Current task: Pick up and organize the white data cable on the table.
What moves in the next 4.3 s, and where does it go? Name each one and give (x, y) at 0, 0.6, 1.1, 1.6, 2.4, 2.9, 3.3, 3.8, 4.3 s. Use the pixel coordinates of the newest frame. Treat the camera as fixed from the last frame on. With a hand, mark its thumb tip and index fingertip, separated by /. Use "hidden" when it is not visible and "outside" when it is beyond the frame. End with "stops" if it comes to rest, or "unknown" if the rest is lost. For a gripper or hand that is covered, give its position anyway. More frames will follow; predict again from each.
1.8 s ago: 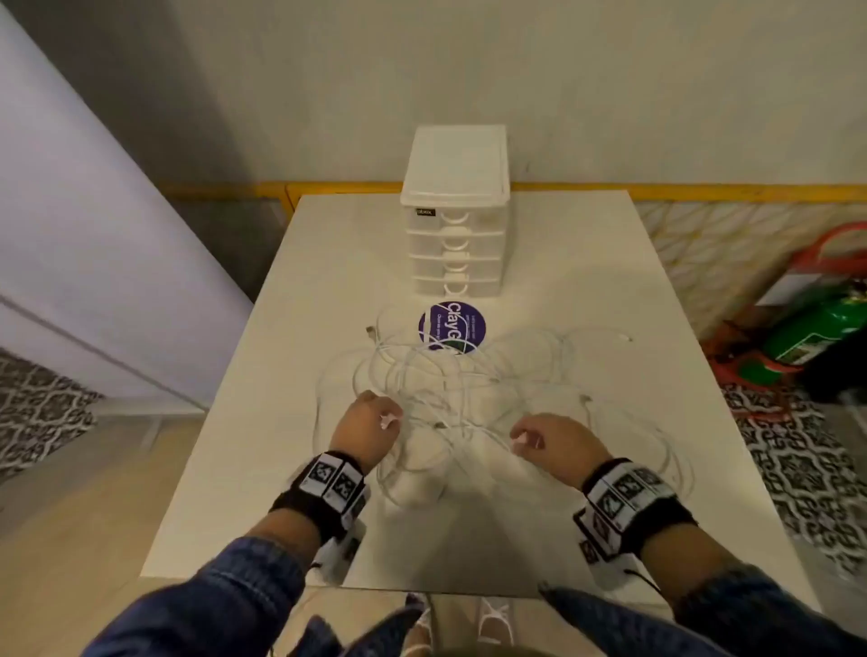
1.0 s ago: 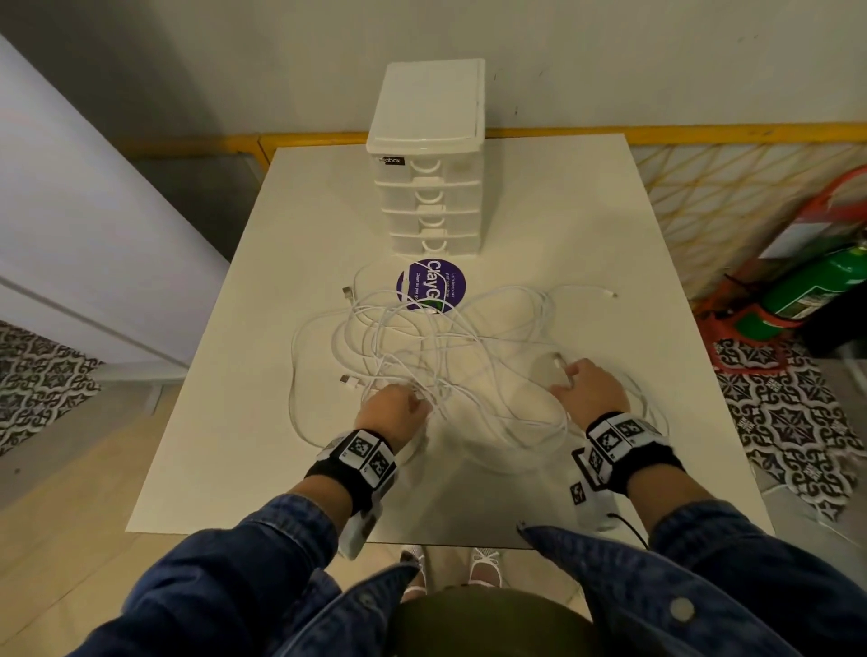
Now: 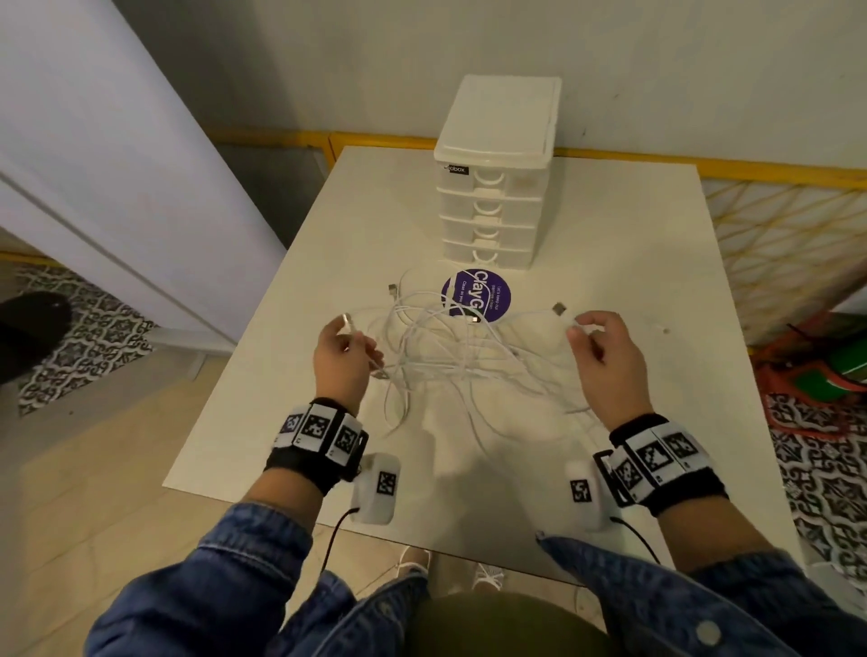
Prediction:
bunch of white data cables: (467, 363) (460, 360) (455, 368) (455, 365) (440, 356) (446, 349) (452, 357) (460, 353) (433, 344)
left hand: (354, 339)/(346, 318) (405, 355)/(403, 357) (379, 367)/(357, 371) (380, 348)/(366, 342) (230, 242)/(241, 243) (430, 392)/(412, 399) (437, 435)/(429, 432) (437, 301)/(444, 313) (366, 277)/(350, 281)
right hand: (572, 329)/(575, 327) (560, 344)/(552, 339) (536, 372)/(533, 372) (503, 378)/(509, 375) (434, 412)/(467, 438) (465, 376)/(492, 395) (469, 386)/(493, 402) (466, 405)/(482, 397) (476, 310)/(472, 308)

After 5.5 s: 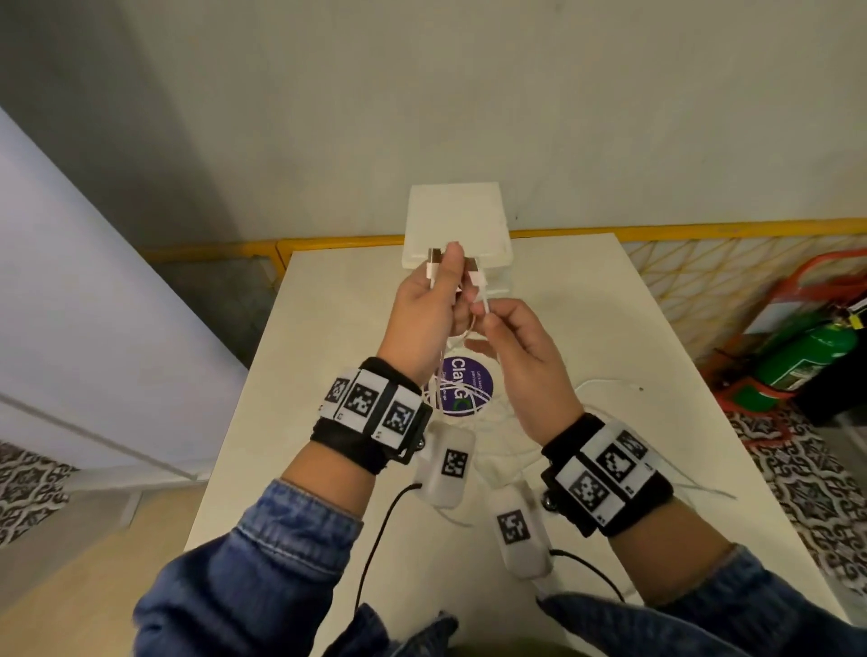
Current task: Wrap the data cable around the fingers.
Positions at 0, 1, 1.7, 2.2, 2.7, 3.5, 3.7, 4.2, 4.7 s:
bunch of white data cables: (469, 393) (475, 415) (489, 435) (488, 438) (489, 435) (492, 445) (490, 449) (482, 449) (489, 458)
left hand: (451, 244)/(474, 278) (454, 296)/(476, 297) (484, 312)/(488, 320) (480, 314)/(483, 300) (482, 331)/(474, 309) (481, 341)/(476, 301) (487, 348)/(471, 301) (478, 346)/(472, 316) (479, 354)/(478, 347)
right hand: (489, 315)/(471, 313) (468, 370)/(458, 391) (476, 368)/(479, 393) (465, 375)/(475, 399) (474, 370)/(469, 392) (480, 361)/(474, 380) (472, 369)/(455, 369) (470, 378)/(472, 396) (476, 384)/(479, 398)

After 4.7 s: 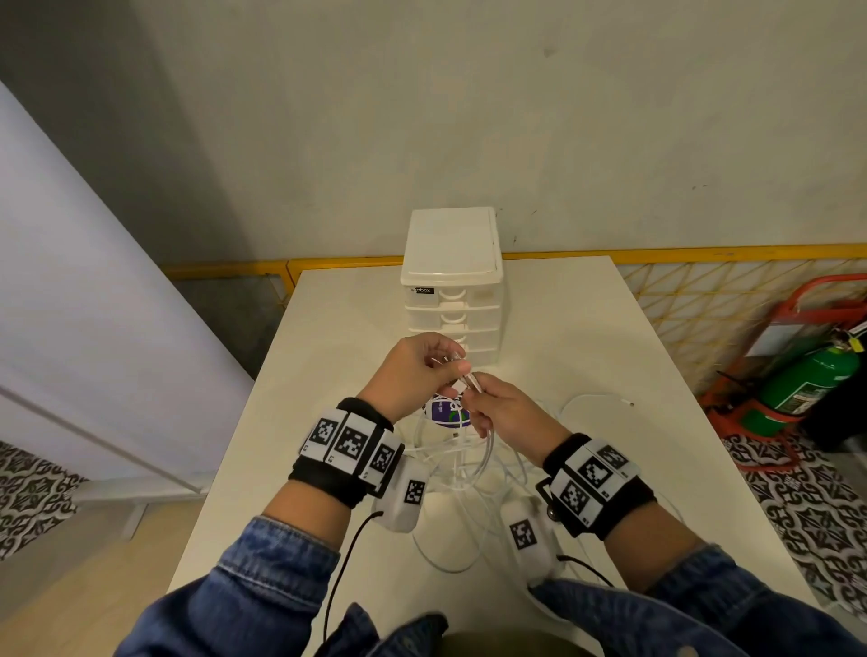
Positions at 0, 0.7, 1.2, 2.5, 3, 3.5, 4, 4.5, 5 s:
bunch of white data cables: (474, 461) (468, 454) (481, 409) (469, 374) (474, 365) (491, 386) (462, 389) (459, 401) (478, 380)
left hand: (466, 363)/(465, 356) (476, 362)/(472, 392) (442, 291)/(417, 335) (405, 212)/(429, 234) (398, 266)/(400, 300) (452, 323)/(415, 343) (338, 264)/(322, 306) (463, 296)/(426, 331) (400, 247)/(388, 287)
right hand: (463, 391)/(465, 404) (465, 388)/(451, 393) (484, 399)/(489, 409) (461, 388)/(462, 406) (492, 372)/(494, 393) (511, 386)/(504, 402) (572, 408)/(579, 423) (472, 350)/(492, 299) (479, 410)/(478, 405)

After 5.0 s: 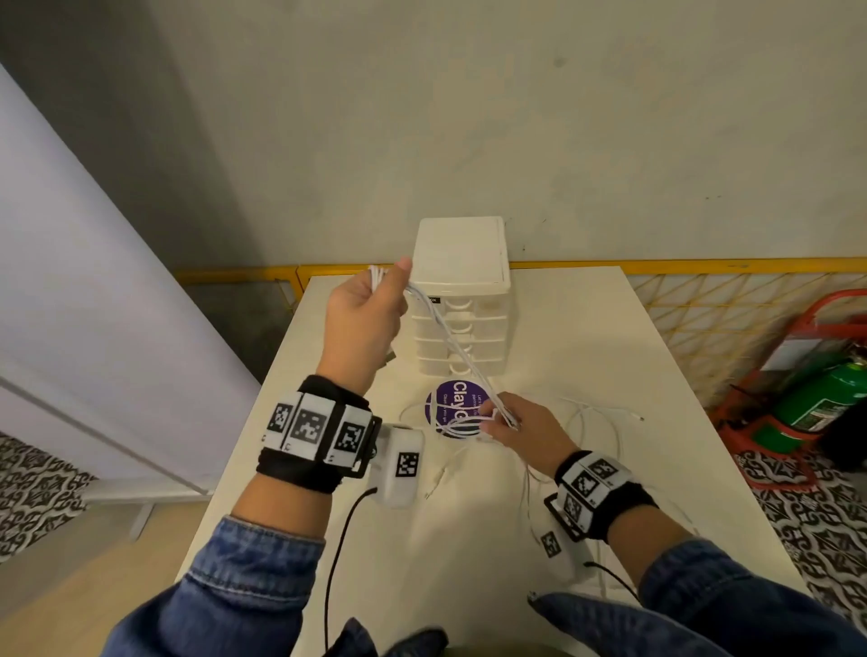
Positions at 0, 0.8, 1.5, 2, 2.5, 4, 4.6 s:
bunch of white data cables: (481, 393) (478, 389) (458, 349) (484, 349) (470, 355) (488, 417) (502, 434)
left hand: (405, 259)/(391, 299) (451, 315)/(419, 349) (422, 264)/(443, 309) (461, 309)/(449, 345) (418, 232)/(463, 245) (497, 376)/(484, 420) (488, 357)/(480, 408)
right hand: (482, 423)/(482, 417) (489, 337)/(479, 346) (476, 362)/(457, 357) (562, 316)/(548, 304) (465, 400)/(471, 423) (468, 380)/(452, 373) (469, 367)/(466, 386)

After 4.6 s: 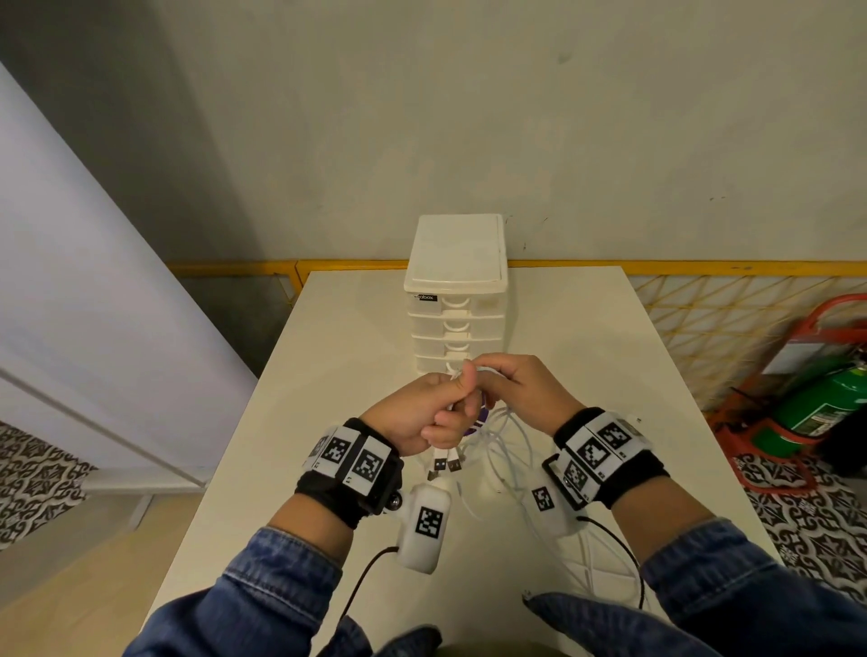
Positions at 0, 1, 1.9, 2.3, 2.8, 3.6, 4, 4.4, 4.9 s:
bunch of white data cables: (493, 436) (458, 384) (474, 374) (473, 357) (409, 363) (485, 438) (492, 438) (462, 380) (426, 403)
left hand: (480, 358)/(472, 409) (423, 288)/(408, 333) (463, 279)/(440, 332) (416, 236)/(429, 297) (356, 248)/(387, 285) (480, 338)/(464, 393) (485, 341)/(461, 394) (394, 287)/(422, 340) (342, 292)/(374, 328)
right hand: (462, 367)/(459, 386) (500, 422)/(524, 365) (475, 344)/(462, 349) (452, 366)/(449, 387) (436, 402)/(423, 407) (466, 347)/(451, 325) (481, 353)/(467, 367) (465, 416)/(465, 421) (440, 481)/(432, 456)

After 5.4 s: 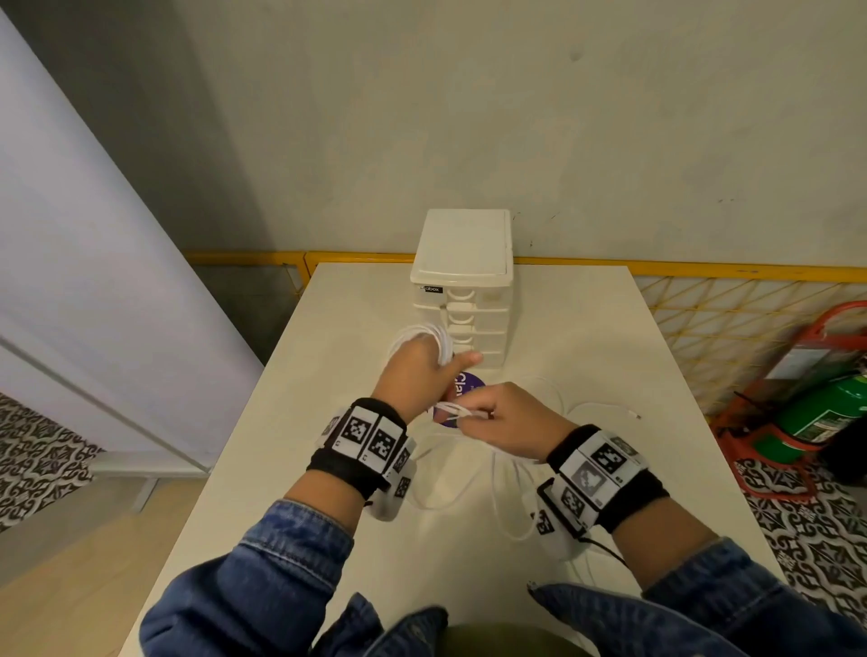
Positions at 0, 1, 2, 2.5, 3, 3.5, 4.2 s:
bunch of white data cables: (444, 386) (454, 396) (419, 372) (436, 371) (444, 368) (438, 366) (434, 362)
left hand: (476, 349)/(441, 391) (454, 370)/(427, 389) (401, 315)/(377, 336) (426, 328)/(402, 359) (433, 329)/(417, 358) (434, 328)/(416, 355) (443, 315)/(428, 345)
right hand: (457, 423)/(430, 417) (489, 383)/(479, 387) (512, 388)/(514, 393) (497, 373)/(495, 371) (552, 385)/(567, 343) (505, 396)/(503, 395) (464, 430)/(469, 437)

